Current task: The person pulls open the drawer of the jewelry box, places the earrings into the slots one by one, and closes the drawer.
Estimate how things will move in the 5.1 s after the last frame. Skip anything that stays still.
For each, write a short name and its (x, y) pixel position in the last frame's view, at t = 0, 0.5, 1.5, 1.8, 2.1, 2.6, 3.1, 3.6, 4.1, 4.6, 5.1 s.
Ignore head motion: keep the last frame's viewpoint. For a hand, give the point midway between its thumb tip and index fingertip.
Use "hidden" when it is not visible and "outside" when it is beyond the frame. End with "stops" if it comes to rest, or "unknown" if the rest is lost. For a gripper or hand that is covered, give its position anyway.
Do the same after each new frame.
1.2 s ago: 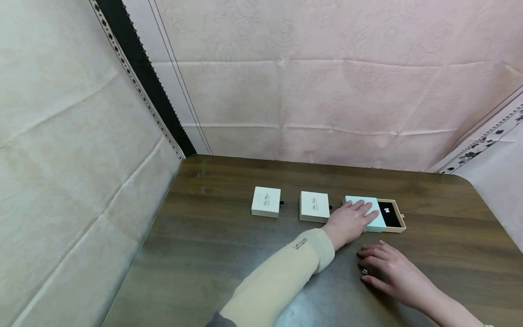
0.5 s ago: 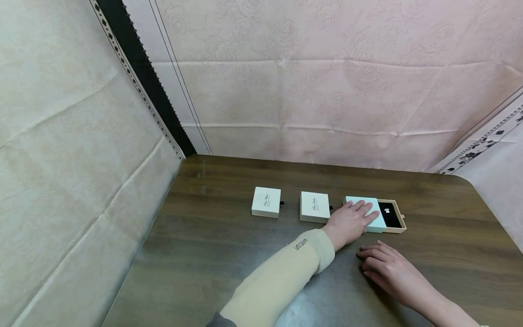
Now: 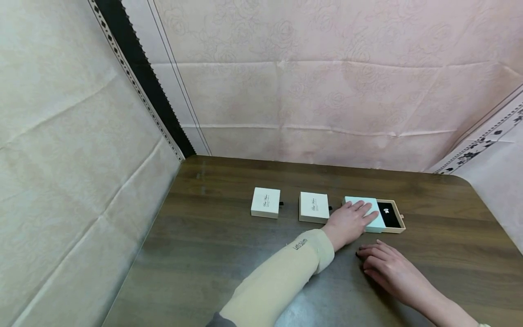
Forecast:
right hand: (363, 271) (372, 269) (394, 229) (393, 222) (393, 219) (391, 218) (389, 218) (388, 217) (388, 218) (389, 218) (390, 214)

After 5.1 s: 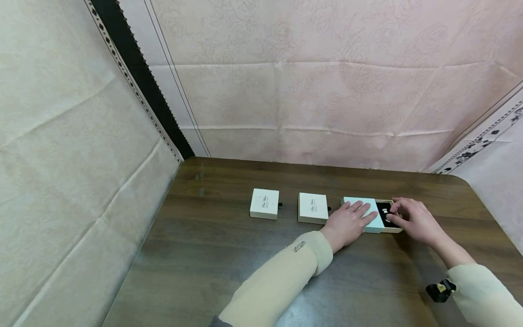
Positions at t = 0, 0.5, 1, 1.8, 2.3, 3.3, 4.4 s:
right hand: (388, 214) (398, 209) (399, 213) (396, 218) (390, 217) (386, 218) unknown

